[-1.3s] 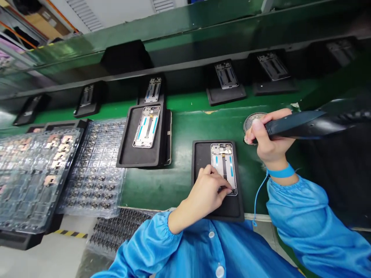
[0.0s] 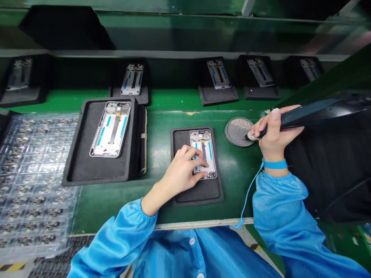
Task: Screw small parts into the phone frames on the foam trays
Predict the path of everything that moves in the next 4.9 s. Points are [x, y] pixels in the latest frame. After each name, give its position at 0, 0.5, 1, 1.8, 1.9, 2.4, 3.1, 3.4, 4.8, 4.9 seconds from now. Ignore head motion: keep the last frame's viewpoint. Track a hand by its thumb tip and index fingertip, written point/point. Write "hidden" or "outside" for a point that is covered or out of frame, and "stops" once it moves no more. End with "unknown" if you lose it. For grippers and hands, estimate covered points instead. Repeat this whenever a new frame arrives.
dark electric screwdriver: [307, 114] [271, 169] [256, 167] [252, 170] [259, 168] [335, 143] [319, 129] [309, 128] [293, 140] [280, 139]
black foam tray with phone frame: [197, 164] [197, 164] [197, 164] [197, 164] [198, 167] [195, 101] [200, 84] stops
black foam tray with phone frame: [217, 80] [217, 80] [217, 80] [217, 80] [217, 80] [217, 80] [244, 70] [225, 90] [199, 189] [199, 189]
left hand: [204, 173]/[207, 168] [206, 170]/[207, 173] [209, 169]/[208, 173] [214, 192]/[210, 168] [211, 202]/[208, 171] [198, 126]/[202, 111] [221, 92]/[228, 90] [188, 127]/[200, 129] [201, 152]/[203, 144] [202, 153]/[204, 144]
right hand: [272, 110]/[275, 116] [251, 172]/[249, 164] [222, 174]/[229, 167] [215, 176]/[225, 168] [226, 170]/[233, 164] [292, 127]/[295, 135] [286, 115]/[285, 124] [280, 116]/[280, 124] [268, 131]/[270, 133] [243, 134]/[249, 137]

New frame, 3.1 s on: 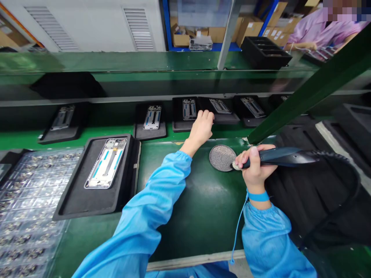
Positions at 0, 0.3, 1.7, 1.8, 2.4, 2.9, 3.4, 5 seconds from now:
dark electric screwdriver: [278, 157] [272, 156] [246, 170] [234, 170] [215, 167] [214, 170] [214, 174] [206, 161]
black foam tray with phone frame: [219, 110] [196, 132] [191, 218] stops
left hand: [207, 125]/[212, 123] [175, 159]/[184, 160] [192, 180]/[194, 171] [192, 180]/[195, 171] [193, 183]/[197, 170] [198, 184]/[198, 185] [197, 184]/[197, 187] [192, 182]/[197, 173]
right hand: [250, 146]/[256, 152] [246, 148]/[252, 152] [227, 163]/[235, 163] [209, 166]/[219, 167] [189, 169]/[202, 166] [194, 168]/[210, 169] [194, 171]/[208, 171] [181, 164]/[196, 161]

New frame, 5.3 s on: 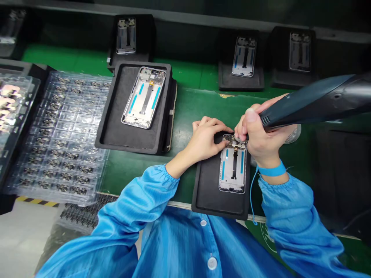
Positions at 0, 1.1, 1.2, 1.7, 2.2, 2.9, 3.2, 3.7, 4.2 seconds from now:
dark electric screwdriver: [301, 106] [324, 139] [346, 138] [360, 130] outside outside outside outside [333, 163]
small black phone part: hidden [37, 145] [72, 143] [230, 182] [230, 184] [233, 161] [233, 162] [236, 162] [237, 163]
left hand: [225, 140]/[231, 132] [47, 139]/[35, 147] [70, 140]/[67, 144] [228, 179]/[241, 165] [224, 181]/[229, 164] [229, 160]/[230, 142] [230, 161]/[231, 141] [229, 158]/[236, 144] [231, 158]/[236, 146]
right hand: [241, 112]/[250, 113] [306, 128]/[320, 128] [311, 127]/[319, 126] [310, 115]/[307, 122] [324, 112]/[317, 119] [343, 96]/[333, 108] [342, 95]/[332, 108] [360, 145]/[340, 143] [281, 164]/[281, 159]

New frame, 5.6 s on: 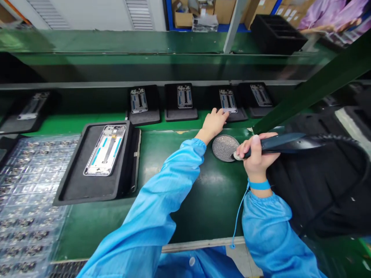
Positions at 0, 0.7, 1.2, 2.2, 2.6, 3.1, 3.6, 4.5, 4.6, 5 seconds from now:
dark electric screwdriver: [281, 144] [271, 144] [264, 146] [218, 142] [209, 145] hidden hidden [255, 157] [255, 156] [272, 149]
black foam tray with phone frame: [228, 104] [188, 153] [190, 197] [193, 199] stops
small black phone part: hidden hidden hidden hidden hidden hidden [67, 147] [203, 208] stops
left hand: [231, 127]/[228, 118] [162, 187]/[172, 192] [175, 240]/[182, 230] [194, 167]/[194, 155] [170, 202]/[188, 194] [46, 171]/[53, 167] [72, 145]/[68, 143] [202, 206]/[208, 201] [201, 205]/[206, 196] [199, 203]/[197, 185]
right hand: [253, 135]/[257, 141] [247, 138]/[253, 141] [239, 141]/[248, 144] [187, 144]/[200, 144] [178, 152]/[194, 149] unknown

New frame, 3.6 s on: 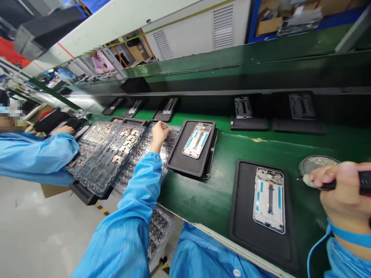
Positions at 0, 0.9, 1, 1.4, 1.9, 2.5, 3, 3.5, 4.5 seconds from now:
dark electric screwdriver: hidden outside outside outside outside outside outside [364, 198] [345, 204]
black foam tray with phone frame: [264, 210] [264, 210] [264, 210] [264, 210] [264, 210] [264, 210] [264, 210] [264, 210] [266, 188]
small black phone part: [170, 129] [277, 219] [276, 219] [276, 220] [278, 200] stops
left hand: [170, 128]/[169, 127] [269, 219]/[278, 217] [266, 217]/[276, 212] [264, 214]/[265, 195] [265, 198]/[272, 183] [267, 198]/[268, 183] [267, 199]/[271, 184] [271, 200]/[274, 185] [279, 243]/[272, 195]

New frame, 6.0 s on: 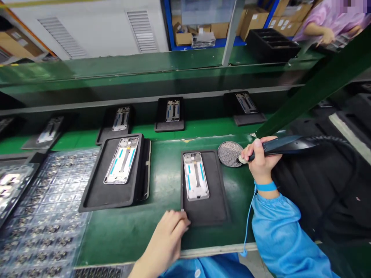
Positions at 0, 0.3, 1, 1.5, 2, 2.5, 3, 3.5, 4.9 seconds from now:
dark electric screwdriver: [281, 146] [285, 158] [252, 180] [243, 167] [230, 166] [221, 160] hidden hidden hidden
labeled black foam tray with phone frame: [203, 188] [211, 213] stops
small black phone part: hidden hidden hidden hidden hidden hidden hidden [77, 170] [213, 225]
left hand: [178, 223]/[191, 226] [197, 203]/[202, 202] [213, 189]/[214, 191] [201, 182]/[201, 167] [203, 184]/[203, 167] [185, 195]/[199, 184] [56, 206]/[67, 197] [82, 165]/[74, 165] [215, 226]/[218, 228]
right hand: [254, 139]/[260, 144] [260, 149]/[263, 155] [232, 177]/[235, 180] [214, 166]/[224, 167] [200, 168]/[211, 166] [189, 167]/[200, 165] unknown

